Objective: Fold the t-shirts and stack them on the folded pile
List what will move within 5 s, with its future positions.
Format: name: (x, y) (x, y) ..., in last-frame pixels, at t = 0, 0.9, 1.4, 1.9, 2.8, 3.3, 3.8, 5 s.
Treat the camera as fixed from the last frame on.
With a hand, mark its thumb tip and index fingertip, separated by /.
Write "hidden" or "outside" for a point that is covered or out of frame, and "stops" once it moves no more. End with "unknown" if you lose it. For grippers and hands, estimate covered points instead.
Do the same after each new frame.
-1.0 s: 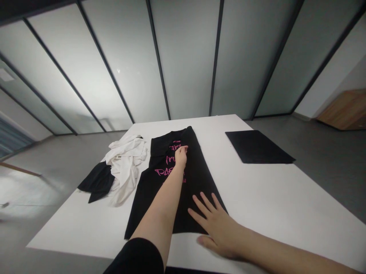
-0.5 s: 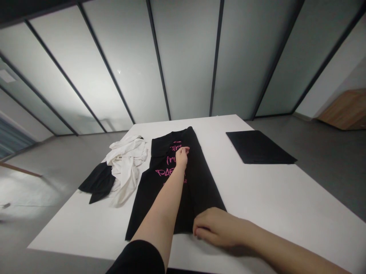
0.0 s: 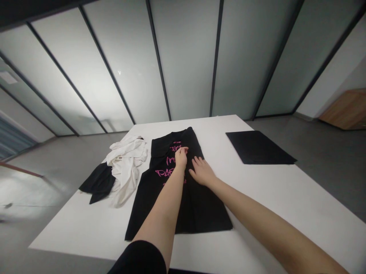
black t-shirt with pink lettering: (177, 180) (176, 180) (177, 179) (180, 201) (180, 201) (180, 202) (180, 202) (182, 208)
left hand: (185, 148)/(188, 149) (187, 150)/(191, 151) (202, 159)/(203, 157) (214, 189)/(214, 176) (198, 175)/(199, 175) (219, 194)/(210, 190) (216, 195)/(215, 196) (225, 224)/(222, 228)
right hand: (191, 167)/(191, 159) (217, 233)/(203, 221) (211, 219)/(200, 218) unknown

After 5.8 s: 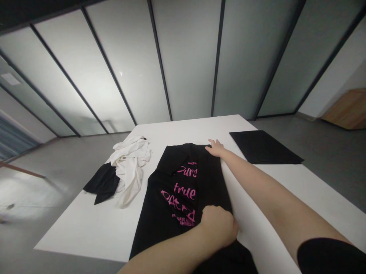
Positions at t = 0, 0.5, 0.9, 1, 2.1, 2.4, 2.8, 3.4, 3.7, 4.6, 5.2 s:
black t-shirt with pink lettering: (188, 209) (189, 209) (190, 201) (192, 194) (193, 192) (193, 192) (193, 192) (191, 189) (191, 187) (193, 181) (193, 180)
left hand: (236, 221)/(228, 224) (235, 221)/(228, 224) (229, 191)/(223, 194) (226, 178)/(221, 181) (162, 157)/(157, 157) (166, 157)/(161, 154) (162, 156)/(164, 152) (170, 151)/(168, 147) (180, 160)/(174, 153) (176, 152)/(175, 149) (179, 167)/(174, 157)

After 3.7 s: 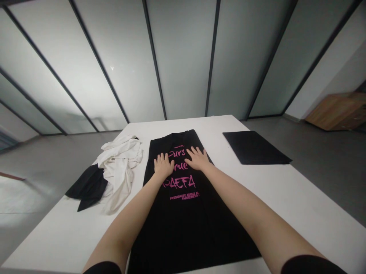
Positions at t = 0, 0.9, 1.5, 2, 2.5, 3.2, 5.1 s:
black t-shirt with pink lettering: (183, 189) (185, 182) (185, 182) (185, 182) (185, 182) (185, 182) (182, 187)
left hand: (173, 161)/(166, 154) (168, 154)/(168, 150) (171, 169)/(166, 159) (150, 165)/(149, 161) (153, 159)/(151, 159) (153, 156)/(154, 157) (142, 165)/(144, 165)
right hand: (185, 159)/(187, 150) (197, 148)/(192, 150) (197, 181)/(197, 168) (180, 207)/(182, 190) (160, 252)/(154, 234) (142, 260)/(144, 247) outside

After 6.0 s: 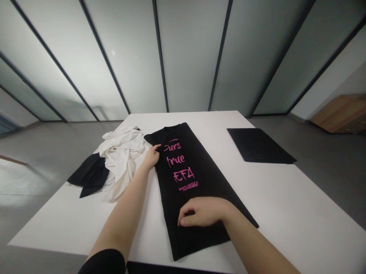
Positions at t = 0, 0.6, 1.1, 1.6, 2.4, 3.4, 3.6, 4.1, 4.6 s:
left hand: (158, 152)/(161, 145) (164, 148)/(164, 147) (161, 143)/(161, 138) (177, 151)/(181, 150) (184, 155)/(183, 146) (179, 150)/(180, 145) (178, 150)/(180, 144) (181, 150)/(178, 143) (182, 150)/(177, 143)

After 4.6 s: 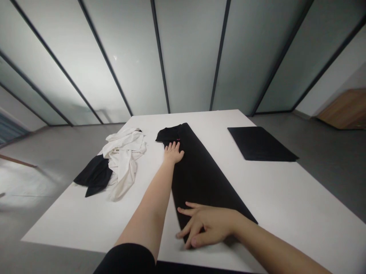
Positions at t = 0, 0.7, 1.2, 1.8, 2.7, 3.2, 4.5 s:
black t-shirt with pink lettering: (198, 179) (197, 179) (189, 178) (181, 179) (180, 184) (179, 190) (176, 191)
left hand: (183, 150)/(178, 143) (189, 148)/(179, 142) (189, 149)/(183, 141) (191, 145)/(186, 142) (199, 162)/(194, 153) (200, 184)/(198, 171) (201, 160)/(194, 152)
right hand: (194, 247)/(184, 253) (216, 180)/(212, 169) (212, 212)/(201, 209) (202, 221)/(190, 213) (211, 169)/(210, 170) (216, 167)/(212, 166) (207, 180)/(203, 183)

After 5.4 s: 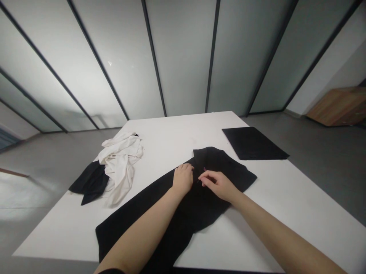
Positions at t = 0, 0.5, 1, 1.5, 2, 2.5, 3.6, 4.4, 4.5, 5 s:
left hand: (190, 171)/(194, 168) (201, 179)/(200, 168) (202, 179)/(202, 170) unknown
right hand: (201, 180)/(197, 183) (183, 163)/(177, 160) (198, 160)/(200, 156) (212, 150)/(215, 150) (220, 146)/(218, 145) (217, 147)/(217, 150) (218, 152)/(214, 145) (200, 155)/(204, 148) (203, 153)/(206, 147) (213, 150)/(213, 148)

